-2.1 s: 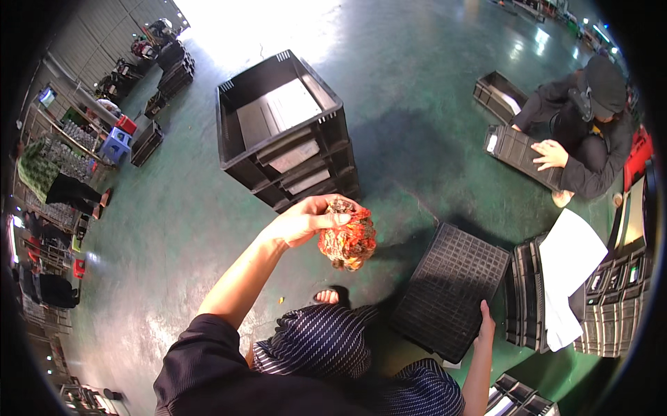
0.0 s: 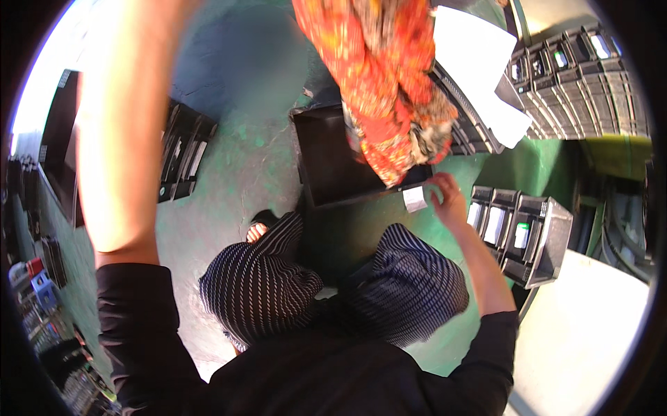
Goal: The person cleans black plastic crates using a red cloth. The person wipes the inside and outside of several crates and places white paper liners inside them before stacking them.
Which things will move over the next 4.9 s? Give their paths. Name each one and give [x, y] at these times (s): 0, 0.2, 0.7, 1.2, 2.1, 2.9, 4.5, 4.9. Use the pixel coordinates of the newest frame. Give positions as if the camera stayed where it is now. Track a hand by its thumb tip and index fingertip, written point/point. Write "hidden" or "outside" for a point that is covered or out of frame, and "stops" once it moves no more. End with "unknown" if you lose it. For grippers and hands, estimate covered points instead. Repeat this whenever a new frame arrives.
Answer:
red patterned cloth: hidden [382, 121] [323, 123] [338, 128] [325, 158] [348, 126] [328, 155] [318, 166]
black plastic crate: [349, 156] [349, 156] [353, 149] [359, 151] [360, 151] [363, 149] [366, 149] [370, 149]
right hand: [436, 196]/[434, 183] [442, 170]/[440, 158] [310, 150]/[310, 133] [322, 133]/[329, 122] [310, 179]/[305, 167] [315, 126]/[321, 113] [314, 176]/[310, 161] [306, 190]/[302, 165]

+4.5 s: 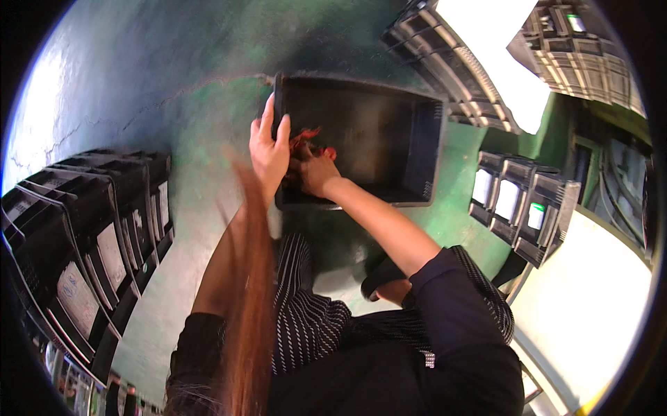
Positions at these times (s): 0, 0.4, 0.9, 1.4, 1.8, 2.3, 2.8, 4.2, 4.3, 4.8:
red patterned cloth: [311, 148] [308, 187] [282, 138] [279, 54] [427, 90] [424, 188] [328, 193] [325, 185] [312, 219] [284, 244]
white paper liner: [490, 42] [490, 42] [490, 42] [490, 42] [490, 42] [490, 42] [490, 42] [456, 33] [456, 33] [446, 33]
left hand: [286, 119]/[272, 94] [279, 121]/[283, 105] [252, 118]/[283, 109] [296, 122]/[280, 103] [288, 125]/[271, 105] [292, 121]/[275, 102] [288, 126]/[273, 104] [333, 252]/[315, 155] [324, 272]/[306, 190] [307, 279]/[284, 226]
right hand: [300, 179]/[290, 160] [299, 216]/[288, 194] [278, 166]/[279, 148] [283, 63]/[292, 45] [424, 89]/[432, 78] [426, 195]/[433, 183] [330, 211]/[328, 190] [471, 76]/[474, 53] [461, 76]/[465, 47] [461, 71]/[458, 47]

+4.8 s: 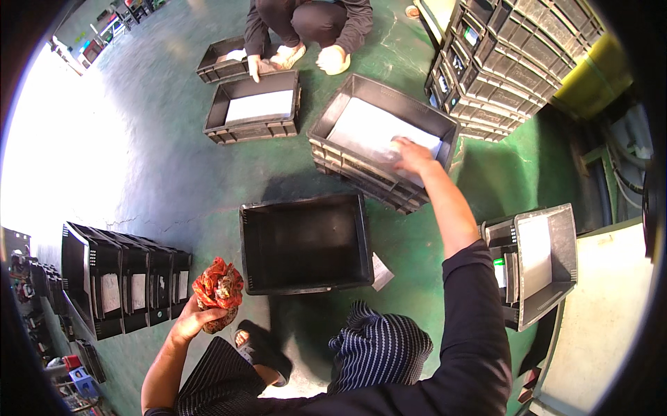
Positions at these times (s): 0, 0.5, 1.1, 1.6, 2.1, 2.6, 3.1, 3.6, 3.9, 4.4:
red patterned cloth: [218, 291] [210, 294] [193, 300] [191, 301] [190, 299] [184, 324] [136, 365] [151, 388] [152, 365] [147, 348]
black plastic crate: [305, 244] [305, 244] [305, 244] [305, 244] [305, 244] [302, 249] [265, 185] [119, 237] [82, 289] [66, 299]
white paper liner: [380, 138] [415, 95] [312, 234] [298, 246] [293, 245] [59, 289] stops
left hand: [225, 313]/[224, 285] [218, 317]/[214, 285] [199, 321]/[195, 294] [196, 323]/[189, 295] [196, 321]/[191, 294] [186, 341]/[184, 315] [112, 375]/[126, 346] [139, 383]/[135, 367] [142, 361]/[121, 341] [135, 339]/[117, 325]
right hand: [402, 167]/[394, 147] [437, 115]/[429, 108] [350, 203]/[347, 197] [311, 271]/[293, 252] [310, 268]/[302, 239] [348, 221]/[354, 195] [350, 177]/[356, 172] [149, 194]/[169, 191] [75, 233]/[89, 241] [68, 267]/[81, 267]

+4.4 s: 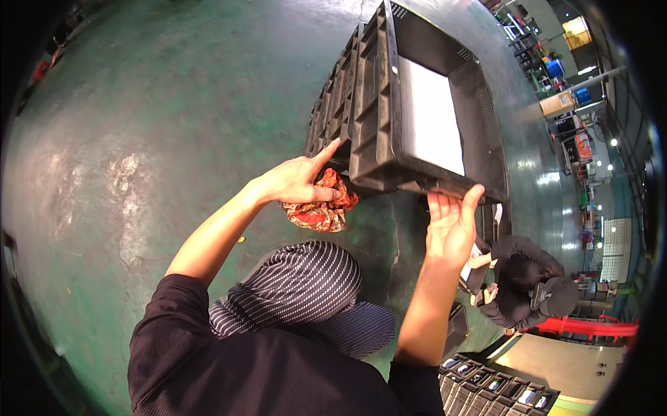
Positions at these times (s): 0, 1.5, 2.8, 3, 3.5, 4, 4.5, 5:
red patterned cloth: [321, 205] [325, 205] [319, 192] [315, 189] [300, 199] [295, 192] [317, 195] [331, 199]
black plastic crate: [427, 109] [432, 101] [441, 112] [441, 112] [441, 112] [435, 102] [438, 104] [427, 102]
left hand: [339, 196]/[335, 139] [334, 201]/[333, 141] [325, 177]/[328, 125] [325, 166]/[336, 110] [310, 181]/[321, 124] [293, 166]/[311, 119] [330, 178]/[334, 130] [347, 189]/[338, 142]
right hand: [483, 190]/[461, 181] [490, 153]/[463, 146] [479, 170]/[472, 172] [552, 128]/[560, 122] [502, 84]/[527, 71] [484, 109]/[496, 86] [491, 126]/[500, 100] [488, 115]/[497, 91]

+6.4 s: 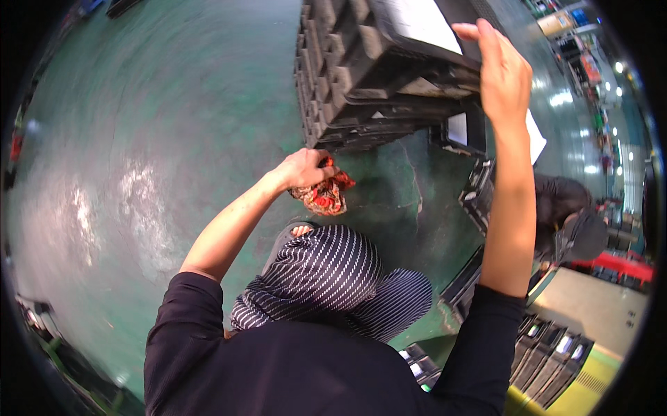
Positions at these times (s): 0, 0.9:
red patterned cloth: [324, 190] [336, 175]
black plastic crate: [417, 36] [500, 52]
left hand: [335, 169]/[324, 161] [355, 159]/[351, 152]
right hand: [479, 28]/[464, 29] [496, 151]/[512, 140]

